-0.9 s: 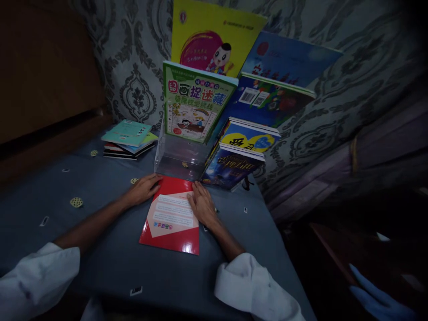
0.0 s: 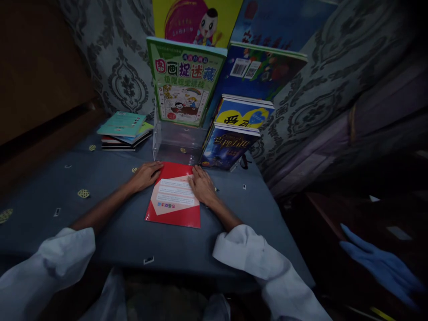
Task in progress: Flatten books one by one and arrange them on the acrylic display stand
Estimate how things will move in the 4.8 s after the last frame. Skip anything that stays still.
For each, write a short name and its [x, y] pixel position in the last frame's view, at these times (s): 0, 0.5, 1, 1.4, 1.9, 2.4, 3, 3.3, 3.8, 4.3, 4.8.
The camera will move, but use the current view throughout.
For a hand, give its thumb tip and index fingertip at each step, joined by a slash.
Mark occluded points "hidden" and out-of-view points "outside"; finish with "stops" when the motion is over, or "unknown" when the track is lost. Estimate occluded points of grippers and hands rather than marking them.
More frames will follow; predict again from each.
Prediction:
left hand: [160, 172]/[165, 167] [163, 174]/[166, 167] [168, 176]/[171, 169] [173, 177]/[175, 169] [190, 179]/[194, 172] [195, 180]/[199, 173] [195, 181]/[201, 178] [197, 185]/[201, 182] [196, 195]/[201, 189] [195, 215]/[203, 208] [192, 248]/[204, 233]
right hand: [189, 178]/[191, 168] [189, 178]/[191, 167] [189, 181]/[191, 171] [189, 182]/[190, 172] [196, 179]/[196, 164] [198, 179]/[197, 165] [200, 184]/[196, 170] [201, 187]/[196, 174] [202, 195]/[195, 183] [203, 215]/[195, 198] [203, 248]/[198, 225]

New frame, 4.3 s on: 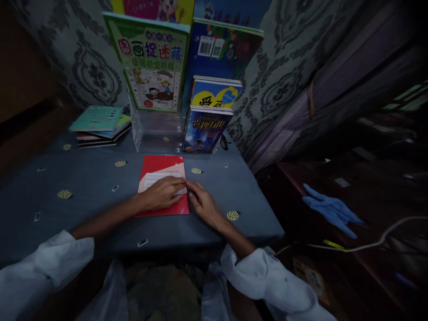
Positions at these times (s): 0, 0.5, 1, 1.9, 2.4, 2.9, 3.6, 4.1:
left hand: [183, 195]/[189, 188] [183, 223]/[192, 209] [177, 215]/[190, 210] [143, 160]/[149, 156] [141, 169]/[148, 166] [135, 196]/[145, 187] [121, 225]/[140, 214] [142, 223]/[163, 215]
right hand: [190, 194]/[181, 180] [192, 221]/[186, 202] [193, 224]/[186, 205] [181, 214]/[173, 201] [161, 216]/[151, 204] [161, 216]/[151, 204] [167, 212]/[159, 200] [185, 206]/[178, 194]

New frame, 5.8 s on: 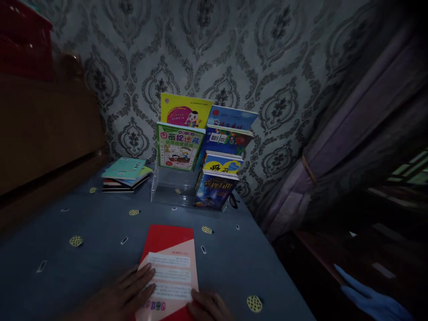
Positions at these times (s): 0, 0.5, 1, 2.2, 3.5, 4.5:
red picture book: [169, 272] [178, 230] [182, 204] [182, 133] [180, 145] [180, 146]
left hand: outside/[157, 286] [149, 219]/[158, 218] [157, 191]/[157, 205] [163, 131]/[163, 141] [162, 141]/[161, 145] [161, 117]/[167, 124]

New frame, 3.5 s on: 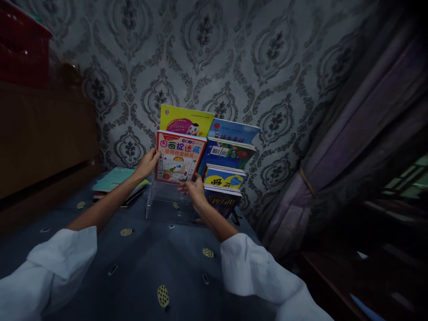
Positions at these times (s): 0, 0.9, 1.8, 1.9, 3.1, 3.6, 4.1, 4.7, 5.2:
teal paperback book: [114, 180] [114, 180] [114, 180] [114, 180] [118, 182] [105, 206] [106, 261] [119, 270] [170, 273]
left hand: [160, 153]/[159, 157] [160, 129]/[165, 136] [161, 127]/[164, 137] [157, 127]/[161, 136] [126, 189]/[120, 192] [117, 217]/[114, 213] [129, 283]/[128, 290] [112, 267]/[114, 249] [161, 277]/[163, 258]
right hand: [184, 182]/[191, 172] [192, 157]/[202, 143] [192, 161]/[202, 147] [191, 163]/[202, 149] [157, 265]/[155, 245] [157, 267]/[154, 247] [159, 263]/[155, 248] [155, 274]/[147, 267] [183, 258]/[179, 248]

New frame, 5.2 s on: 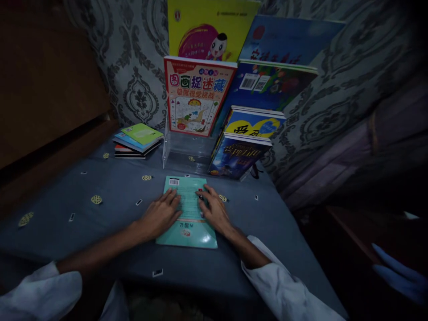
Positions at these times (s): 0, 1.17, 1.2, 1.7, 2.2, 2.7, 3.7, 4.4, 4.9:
teal paperback book: [187, 210] [196, 213] stops
left hand: [179, 211]/[181, 199] [185, 188]/[190, 181] [184, 188]/[189, 181] [185, 188]/[190, 181] [185, 188]/[189, 181] [186, 189]/[189, 181] [196, 191]/[199, 181] [211, 193]/[216, 184] [213, 199]/[218, 191]
right hand: [199, 200]/[195, 193] [189, 198]/[185, 185] [187, 197]/[184, 184] [188, 194]/[190, 180] [204, 194]/[208, 182] [205, 194]/[208, 181] [208, 192]/[208, 182] [211, 200]/[209, 186] [212, 209]/[209, 193]

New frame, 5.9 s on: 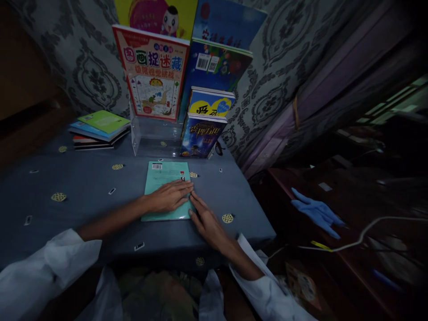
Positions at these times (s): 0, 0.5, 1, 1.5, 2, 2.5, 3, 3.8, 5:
left hand: [188, 200]/[195, 190] [188, 206]/[196, 195] [189, 196]/[195, 186] [187, 210]/[195, 198] [188, 228]/[195, 211] [174, 229]/[181, 214] [150, 233]/[156, 217] [150, 226]/[156, 217] [155, 177]/[156, 166]
right hand: [189, 211]/[186, 194] [188, 221]/[185, 201] [190, 210]/[187, 191] [191, 222]/[187, 203] [196, 224]/[187, 213] [196, 223]/[187, 215] [176, 224]/[164, 215] [148, 184]/[141, 181] [158, 171]/[151, 164]

